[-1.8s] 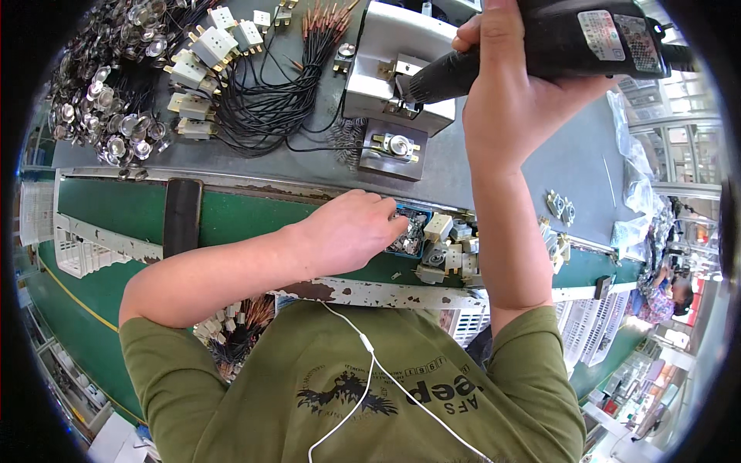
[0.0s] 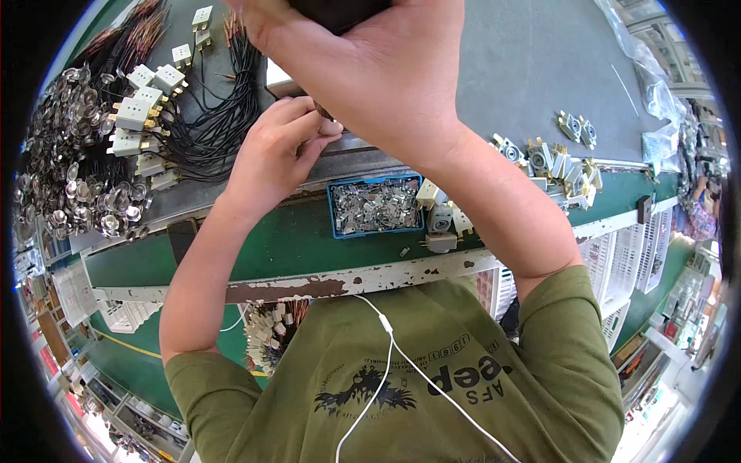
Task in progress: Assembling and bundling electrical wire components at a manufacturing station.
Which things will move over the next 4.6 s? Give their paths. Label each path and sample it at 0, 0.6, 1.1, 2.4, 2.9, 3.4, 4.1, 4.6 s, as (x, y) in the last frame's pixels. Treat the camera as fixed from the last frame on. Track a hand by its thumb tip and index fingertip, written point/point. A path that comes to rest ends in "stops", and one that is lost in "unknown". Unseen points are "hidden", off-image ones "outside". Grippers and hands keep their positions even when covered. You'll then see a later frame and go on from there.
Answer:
black electric screwdriver: (338, 14) (347, 14) (307, 80) outside outside stops
white thermostat switch with black wire: (335, 125) (337, 124) (360, 115) (362, 128) (144, 151) hidden hidden hidden
bundle of black wires with white switches: (208, 122) (208, 122) (208, 122) (208, 122) (208, 122) (208, 122) (212, 115) (110, 135)
left hand: (320, 140)/(326, 130) (321, 140)/(327, 130) (333, 131)/(320, 109) (340, 151)/(350, 128) (151, 169)/(126, 132) (147, 185)/(139, 172) (176, 101)/(181, 74) (149, 225)/(149, 203)

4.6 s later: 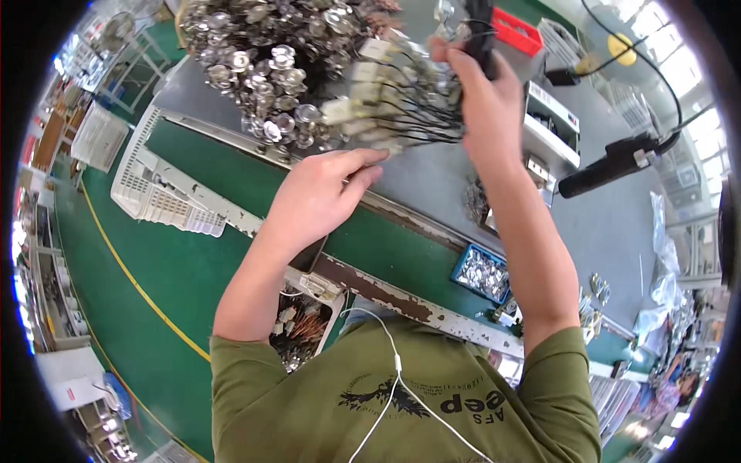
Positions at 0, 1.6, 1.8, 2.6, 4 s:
bundle of black wires with white switches: (423, 98) hidden hidden (277, 393) (300, 306)
right hand: (454, 51)/(447, 50) (339, 324)/(304, 229) (392, 241)/(344, 171) (420, 161)/(401, 131) (456, 170)/(449, 143)

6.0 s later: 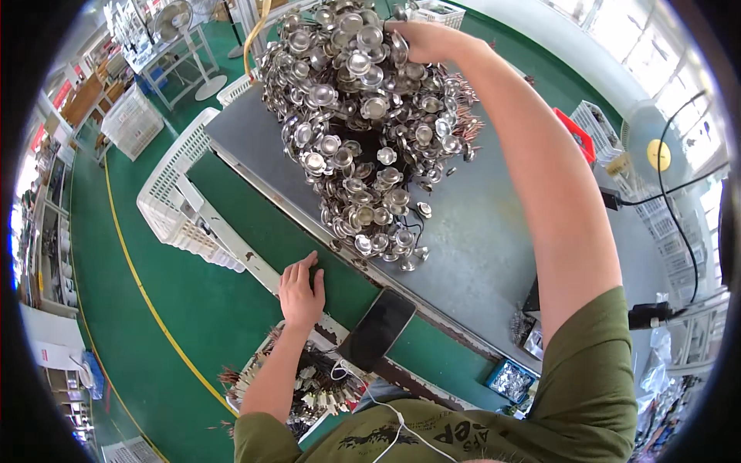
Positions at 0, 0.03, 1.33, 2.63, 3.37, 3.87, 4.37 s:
bundle of black wires with metal caps: (399, 46) (396, 46) (550, 28) (612, 59) (647, 124) (541, 237) (472, 274)
single black wire with metal cap: hidden hidden hidden (497, 35) (461, 42) (394, 69) hidden
left hand: (318, 271)/(314, 254) (318, 271)/(314, 255) (319, 270)/(321, 263) (484, 53)/(468, 15) (458, 49)/(453, 41) (410, 71)/(416, 58) (461, 257)/(448, 243)
right hand: (414, 49)/(383, 23) (410, 49)/(380, 23) (541, 9)/outside (603, 58)/(592, 40) (642, 143)/(638, 118) (580, 225)/(566, 198) (498, 265)/(474, 243)

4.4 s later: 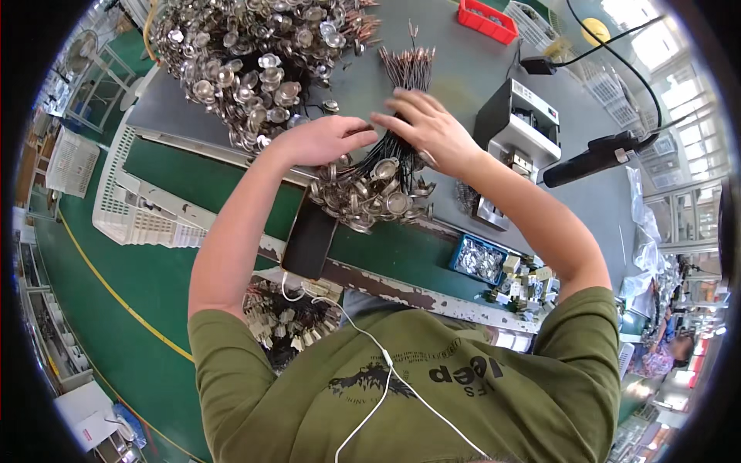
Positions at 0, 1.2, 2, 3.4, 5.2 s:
bundle of black wires with metal caps: (394, 150) (479, 194) (491, 185) (500, 184) (451, 132)
left hand: (372, 133)/(363, 129) (415, 168)/(426, 137) (400, 205)/(375, 184) (339, 199)/(335, 198) (399, 154)/(403, 147)
right hand: (421, 137)/(384, 117) (578, 36)/(591, 22) (650, 81)/(623, 48) (652, 89)/(661, 89) (465, 33)/(460, 38)

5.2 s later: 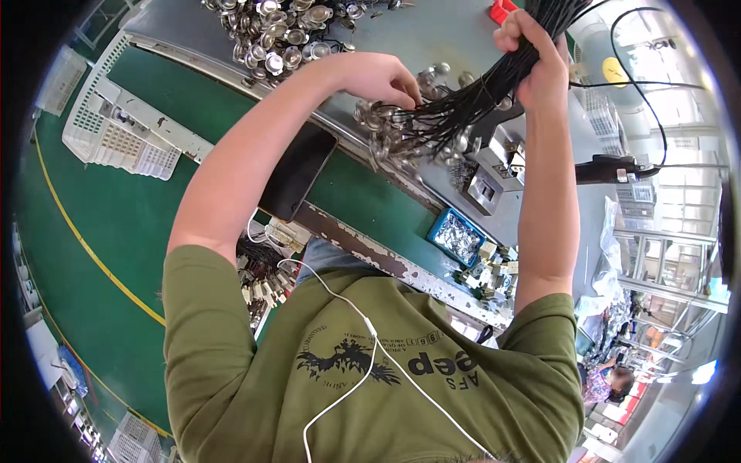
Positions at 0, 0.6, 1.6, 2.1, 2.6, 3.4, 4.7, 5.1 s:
bundle of black wires with metal caps: (475, 98) (485, 101) (493, 86) (501, 89) (497, 93) (492, 67) (373, 65) (352, 57)
left hand: (413, 105)/(416, 102) (413, 105)/(420, 85) (341, 90)/(350, 81) (369, 95)/(374, 72) (367, 101)/(370, 97) (335, 74)/(371, 73) (413, 49)/(412, 31) (377, 3)/(365, 2)
right hand: (525, 17)/(517, 19) outside/(573, 16) (583, 29)/(583, 36) (629, 42)/(623, 22) (632, 27)/(626, 23) (629, 11)/(616, 9) (487, 110)/(484, 97) (513, 148)/(495, 128)

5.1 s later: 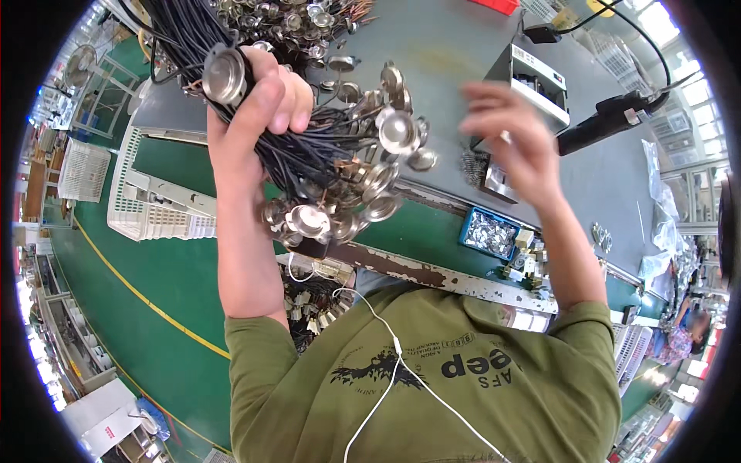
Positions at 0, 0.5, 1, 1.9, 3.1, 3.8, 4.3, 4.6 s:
bundle of black wires with metal caps: (278, 133) (294, 128) (300, 131) (327, 112) (432, 61) (454, 112) (441, 98) (451, 58)
left hand: (269, 83)/(269, 79) (298, 69)/(299, 70) (291, 79)/(291, 67) (360, 90)/(343, 57) (443, 118)/(432, 106) (362, 122)/(378, 99) (385, 128)/(357, 76) (430, 117)/(428, 90)
right hand: (495, 133)/(463, 121) (420, 127)/(404, 90) (432, 177)/(418, 150) (461, 114)/(426, 94) outside unknown

